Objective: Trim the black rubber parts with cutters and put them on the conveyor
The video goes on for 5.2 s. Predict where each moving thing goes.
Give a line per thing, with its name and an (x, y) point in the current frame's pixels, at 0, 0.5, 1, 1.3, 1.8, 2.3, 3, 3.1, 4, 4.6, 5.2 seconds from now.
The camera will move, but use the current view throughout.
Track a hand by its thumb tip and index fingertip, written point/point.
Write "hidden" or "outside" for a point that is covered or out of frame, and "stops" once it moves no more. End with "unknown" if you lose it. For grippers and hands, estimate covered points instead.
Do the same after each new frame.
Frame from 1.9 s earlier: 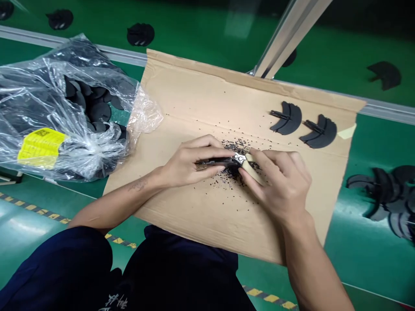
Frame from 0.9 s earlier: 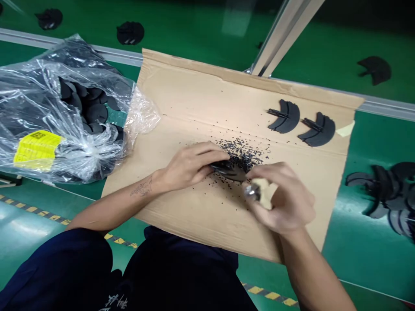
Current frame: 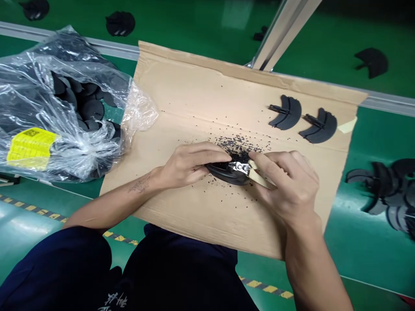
cream-handled cutters: (255, 175) (253, 177) (253, 176) (269, 158) (259, 162) (253, 167) (280, 152) (282, 151) (292, 156) stops
black oval rubber assembly: (226, 173) (226, 180) (226, 179) (227, 171) (226, 167) (229, 171) (218, 140) (214, 131) (164, 2) stops
black curved rubber part with stem: (259, 35) (259, 35) (259, 35) (259, 35) (259, 35) (259, 35) (259, 35) (259, 35) (259, 25) (238, 176) (259, 177)
left hand: (214, 162)/(231, 162) (216, 167)/(233, 165) (214, 162)/(231, 164) (205, 156)/(227, 158) (210, 155)/(227, 157) (213, 158)/(233, 161) (204, 134)/(219, 135) (186, 111)/(215, 124) (244, 29)/(240, 23) (194, 145)/(194, 145) (122, 102)/(121, 82)
right hand: (249, 164)/(244, 153) (254, 164)/(242, 156) (253, 166)/(245, 161) (259, 157)/(260, 146) (252, 158)/(256, 146) (251, 161)/(248, 148) (271, 151)/(282, 141) (274, 151)/(283, 141) (280, 151)/(281, 143) (241, 174)/(229, 161) (244, 170)/(238, 155)

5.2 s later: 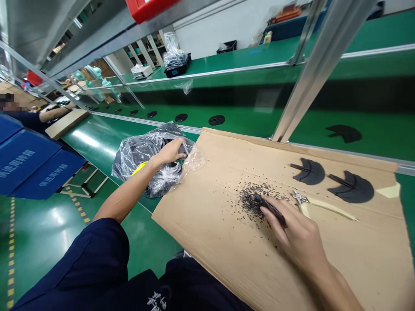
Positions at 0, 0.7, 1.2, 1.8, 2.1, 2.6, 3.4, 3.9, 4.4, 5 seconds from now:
black curved rubber part with stem: (270, 208) (268, 212) (265, 212) (261, 212) (254, 215) (265, 207) (258, 209) (259, 212) (252, 212) (246, 219)
flat black rubber piece: hidden (239, 189) (241, 199) (236, 198) (235, 196) (242, 197) (244, 206) (245, 208) (240, 209) (236, 216)
left hand: (183, 155)/(186, 146) (238, 186)/(236, 180) (253, 199)/(243, 192) (243, 187)/(244, 181) (242, 187)/(244, 182) (242, 193)/(236, 188) (249, 203)/(243, 199) (248, 207)/(245, 201) (251, 217)/(255, 204) (249, 222)/(254, 213)
right hand: (264, 210)/(258, 197) (262, 206)/(256, 197) (260, 211)/(254, 199) (255, 209)/(252, 203) (248, 213)/(249, 216) (259, 206)/(259, 201) (251, 210)/(257, 212) (252, 208)/(259, 216) (254, 216)/(253, 216) (254, 221)/(249, 222)

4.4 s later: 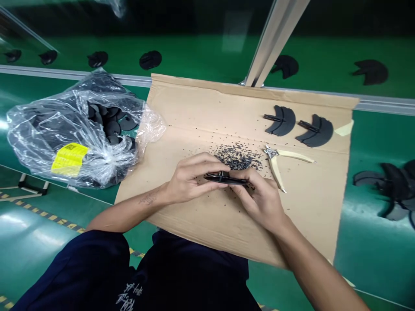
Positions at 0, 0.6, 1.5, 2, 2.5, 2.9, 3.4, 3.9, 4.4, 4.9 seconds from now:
cream-handled cutters: (280, 160) (280, 160) (280, 160) (280, 160) (280, 160) (280, 160) (268, 159) (247, 177) (249, 179) (250, 172)
black curved rubber part with stem: (228, 179) (222, 189) (221, 188) (221, 189) (222, 184) (222, 180) (213, 165) (215, 169) stops
flat black rubber piece: (215, 177) (210, 187) (208, 185) (207, 186) (210, 183) (210, 178) (202, 164) (206, 166) (206, 170) (204, 173)
left hand: (228, 185)/(231, 170) (225, 191)/(230, 181) (226, 192)/(225, 180) (227, 194)/(222, 183) (227, 194)/(228, 178) (225, 182)/(226, 171) (221, 166)/(217, 156) (222, 176)/(225, 164) (222, 178)/(225, 168) (222, 177)/(229, 164)
right hand: (230, 181)/(229, 181) (230, 186)/(225, 190) (228, 187)/(222, 188) (228, 189)/(221, 190) (224, 188)/(222, 186) (231, 185)/(230, 175) (263, 168)/(270, 152) (237, 183)/(238, 160) (240, 180)/(238, 163) (239, 174)/(239, 159)

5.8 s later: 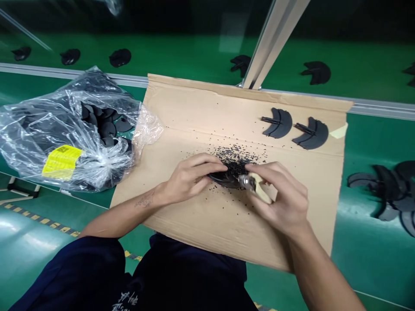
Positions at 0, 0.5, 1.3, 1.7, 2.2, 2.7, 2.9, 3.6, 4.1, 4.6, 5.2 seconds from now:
cream-handled cutters: (257, 185) (251, 182) (255, 183) (267, 164) (278, 164) (281, 165) stops
black curved rubber part with stem: (226, 177) (224, 180) (228, 179) (209, 129) (193, 59) (159, 53) stops
flat black rubber piece: (217, 176) (214, 178) (216, 177) (195, 129) hidden hidden hidden hidden hidden hidden hidden
black curved rubber part with stem: (241, 65) (241, 65) (241, 65) (241, 65) (241, 65) (232, 51) (246, 157) (246, 171) (245, 169) (251, 171) (255, 178)
flat black rubber piece: hidden hidden hidden hidden hidden hidden hidden hidden (131, 124) (119, 124) (217, 158)
left hand: (210, 173)/(228, 170) (215, 176)/(228, 170) (222, 183)/(232, 172) (193, 114)/(207, 118) (197, 65)/(199, 62) (217, 55)/(224, 57) (227, 138)/(232, 139) (112, 94)/(103, 87) (133, 126)/(125, 114) (115, 126)/(118, 117) (211, 163)/(225, 152)
right hand: (244, 183)/(240, 169) (245, 176)/(239, 164) (246, 179)/(239, 170) (257, 165)/(264, 156) (279, 162)/(276, 155) (277, 160)/(280, 141) (252, 172)/(269, 142) (244, 174)/(237, 154) (243, 173)/(236, 153) (243, 174)/(238, 155) (248, 173)/(240, 162)

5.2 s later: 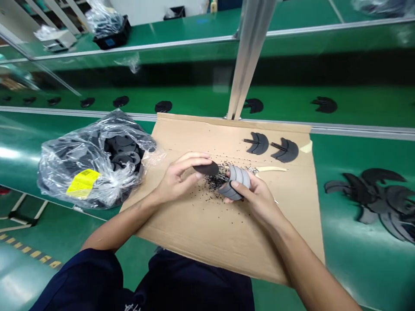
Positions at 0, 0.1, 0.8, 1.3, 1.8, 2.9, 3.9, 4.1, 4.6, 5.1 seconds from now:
cream-handled cutters: (263, 172) (263, 172) (263, 172) (263, 172) (263, 172) (263, 172) (263, 172) (263, 172) (263, 172) (246, 173)
black curved rubber part with stem: (237, 183) (235, 184) (230, 188) (227, 185) (226, 187) (212, 196) (210, 201) (206, 209) (207, 186) (203, 178)
flat black rubber piece: (206, 168) (215, 179) (216, 188) (214, 182) (212, 184) (202, 194) (200, 204) (198, 211) (200, 186) (197, 177)
left hand: (202, 172)/(212, 163) (208, 180)/(220, 176) (209, 187)/(226, 185) (216, 184)/(218, 171) (217, 185)/(218, 179) (217, 199)/(219, 187) (210, 197)/(213, 197) (212, 202)/(212, 202) (215, 190)/(218, 181) (210, 182)/(213, 174)
right hand: (230, 178)/(226, 172) (228, 179)/(224, 174) (222, 187)/(222, 182) (217, 189)/(219, 185) (219, 188)/(222, 184) (217, 197)/(213, 196) (211, 199)/(208, 196) (215, 200)/(211, 198) (230, 188)/(231, 174) (244, 177)/(238, 163)

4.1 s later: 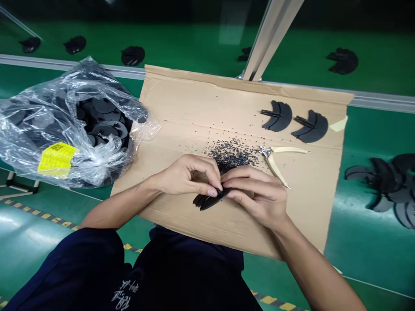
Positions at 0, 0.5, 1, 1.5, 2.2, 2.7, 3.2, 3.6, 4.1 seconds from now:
cream-handled cutters: (276, 158) (276, 158) (268, 156) (246, 174) (245, 177) (245, 171) (249, 177) (258, 172) (251, 177)
black curved rubber part with stem: (213, 198) (215, 170) (210, 160) (215, 164) (212, 169) (213, 167) (217, 169) (225, 171) (224, 176)
flat black rubber piece: (204, 201) (206, 170) (203, 159) (206, 162) (203, 167) (202, 168) (209, 169) (214, 169) (213, 175)
left hand: (223, 193)/(220, 190) (225, 176)/(229, 165) (219, 165)/(223, 156) (218, 172)/(223, 161) (219, 175)/(225, 165) (219, 172)/(229, 158) (219, 173)/(220, 165) (211, 164)/(228, 161) (213, 170)/(230, 165)
right hand: (225, 189)/(220, 187) (243, 173)/(245, 156) (264, 162)/(257, 143) (239, 180)/(234, 159) (237, 179)/(234, 163) (237, 172)/(235, 155) (237, 175)/(235, 164) (248, 170)/(243, 157) (245, 171)/(238, 160)

